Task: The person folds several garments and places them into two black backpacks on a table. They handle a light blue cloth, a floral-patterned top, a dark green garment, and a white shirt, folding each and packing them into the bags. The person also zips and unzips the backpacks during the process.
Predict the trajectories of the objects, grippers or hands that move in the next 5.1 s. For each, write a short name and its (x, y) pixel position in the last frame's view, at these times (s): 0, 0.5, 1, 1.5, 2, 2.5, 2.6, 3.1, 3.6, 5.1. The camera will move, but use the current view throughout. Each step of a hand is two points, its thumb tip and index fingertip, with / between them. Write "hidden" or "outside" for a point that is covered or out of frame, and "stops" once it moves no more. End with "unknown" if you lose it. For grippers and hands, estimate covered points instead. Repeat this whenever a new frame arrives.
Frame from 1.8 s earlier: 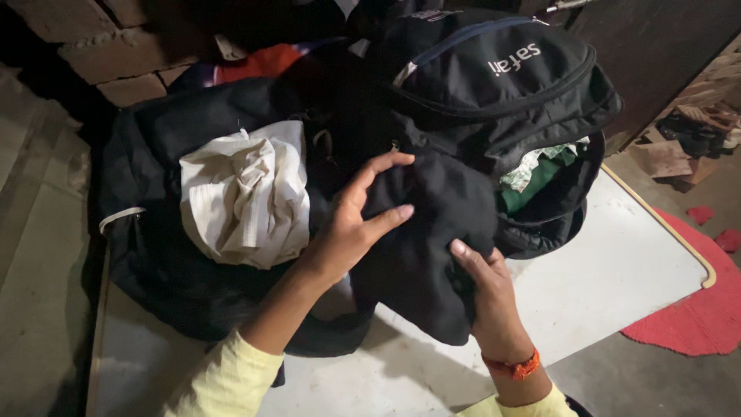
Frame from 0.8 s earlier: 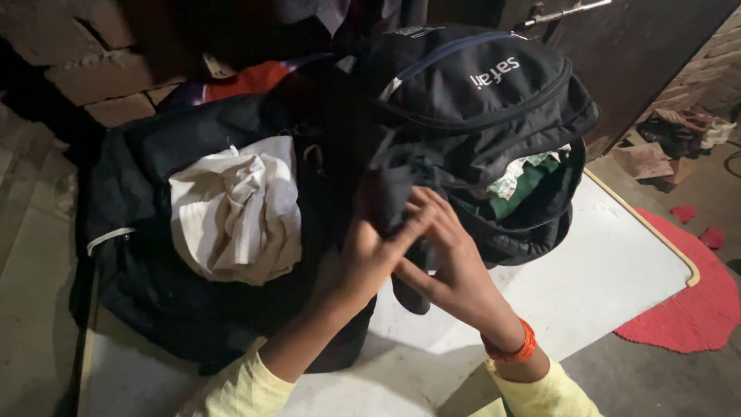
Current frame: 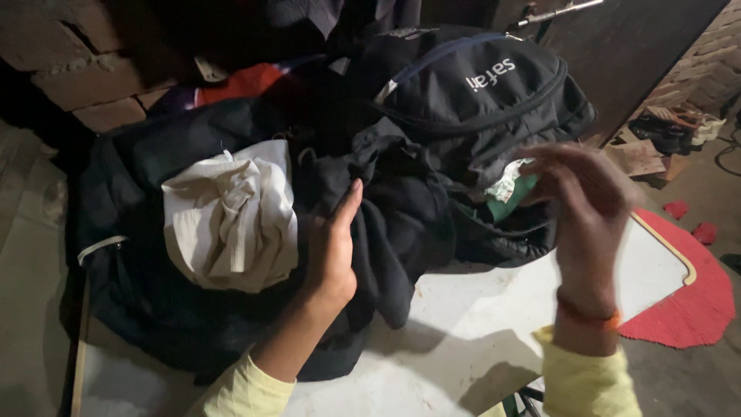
black garment: (388, 220) (392, 183) (395, 162) (394, 140) (397, 122) (400, 245) (399, 250) (401, 261) (402, 185) (391, 185)
black Safari backpack: (475, 139) (475, 139) (479, 131) (481, 134) (478, 129) (458, 142) (462, 138) (467, 135) (470, 136) (492, 128)
left hand: (354, 188)/(362, 177) (348, 161)/(346, 145) (370, 146)/(368, 127) (383, 107)/(369, 83) (405, 102)/(411, 49) (399, 230)/(432, 185) (400, 233)/(432, 192) (408, 250)/(428, 207) (405, 157)/(405, 120) (408, 139)/(400, 112)
right hand: (553, 165)/(540, 154) (606, 53)/(599, 42) (539, 52)/(526, 44) (533, 71)/(523, 50) (521, 68)/(515, 39) (510, 67)/(501, 57) (517, 56)/(507, 45) (520, 49)/(509, 41) (527, 46)/(518, 50) (570, 95)/(566, 84)

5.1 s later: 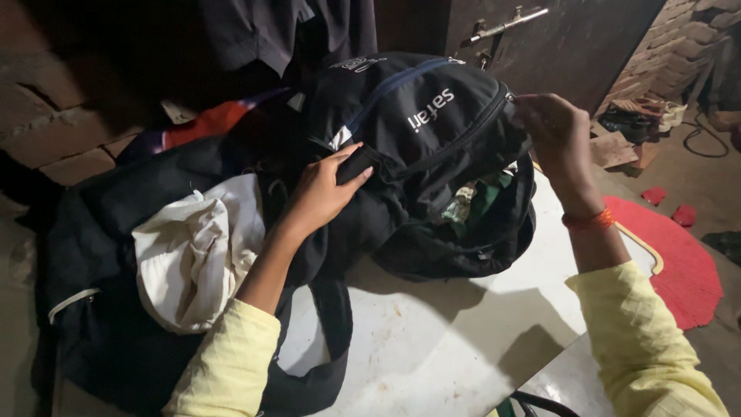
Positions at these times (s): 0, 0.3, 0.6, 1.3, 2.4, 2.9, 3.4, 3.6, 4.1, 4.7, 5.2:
black garment: (359, 214) (364, 214) (363, 220) (363, 225) (564, 136) (547, 145) (528, 156) (522, 156) (519, 152) (588, 41) (470, 118)
black Safari backpack: (431, 162) (426, 164) (427, 161) (424, 160) (422, 165) (426, 156) (424, 161) (417, 162) (412, 161) stops
left hand: (370, 169)/(360, 143) (368, 170)/(360, 145) (370, 176)/(362, 149) (370, 179)/(360, 152) (476, 80)/(476, 69) (509, 113)/(509, 111) (476, 115)/(491, 101) (466, 127)/(467, 123) (444, 149)/(448, 143) (436, 159)/(435, 156) (433, 169)/(435, 163)
right hand: (521, 111)/(515, 101) (504, 133)/(502, 124) (517, 122)/(514, 117) (500, 126)/(499, 124) (583, 133)/(578, 113) (569, 135)/(550, 129) (552, 138)/(533, 129) (545, 139)/(520, 123) (527, 144)/(524, 129) (564, 75)/(590, 49) (460, 137)/(482, 99)

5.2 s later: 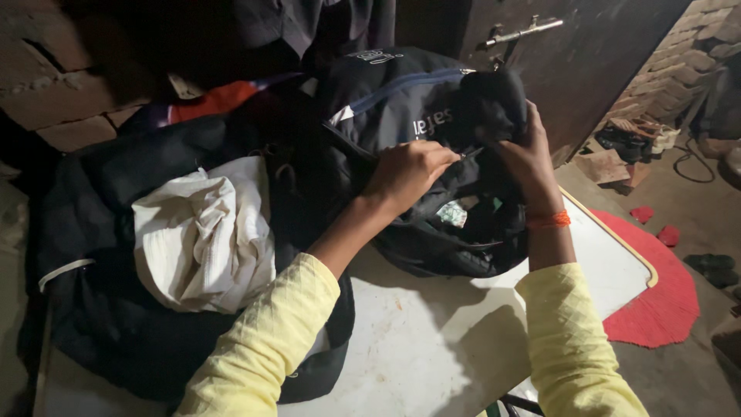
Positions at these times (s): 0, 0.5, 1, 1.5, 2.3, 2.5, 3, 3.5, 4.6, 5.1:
black garment: (492, 116) (490, 116) (496, 114) (500, 113) (504, 113) (508, 114) (514, 112) (520, 113) (525, 114) (527, 116)
black Safari backpack: (426, 156) (425, 156) (427, 154) (432, 155) (435, 156) (437, 156) (440, 153) stops
left hand: (452, 163)/(455, 158) (449, 167)/(452, 162) (442, 170)/(450, 162) (436, 172)/(445, 165) (427, 168)/(427, 159) (424, 166)/(425, 157) (411, 154)/(373, 113) (401, 159)/(356, 117) (374, 153)/(331, 115) (356, 148)/(312, 112)
right hand: (480, 134)/(505, 98) (478, 138)/(508, 101) (486, 140)/(513, 102) (490, 139)/(515, 103) (499, 139)/(518, 107) (504, 140)/(520, 109) (508, 139)/(522, 113) (520, 149)/(526, 117) (520, 149)/(527, 113) (520, 152)/(527, 109)

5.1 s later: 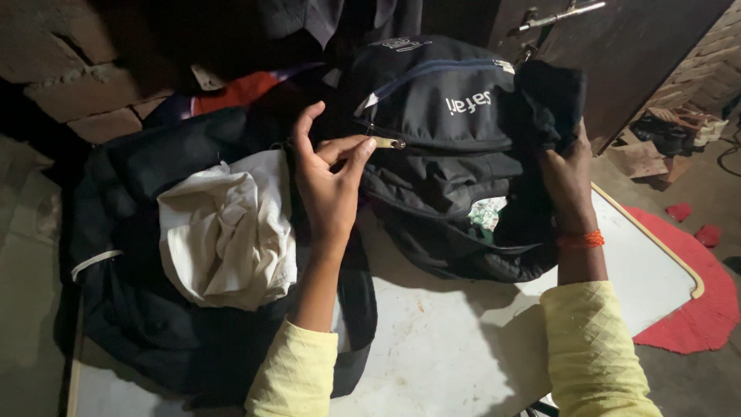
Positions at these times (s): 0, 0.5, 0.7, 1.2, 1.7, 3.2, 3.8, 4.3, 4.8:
left hand: (369, 142)/(324, 105) (358, 140)/(312, 106) (352, 139)/(307, 108) (346, 136)/(300, 108) (340, 136)/(295, 111) (319, 123)/(289, 108) (313, 113)/(285, 96) (318, 106)/(290, 85) (323, 117)/(305, 96)

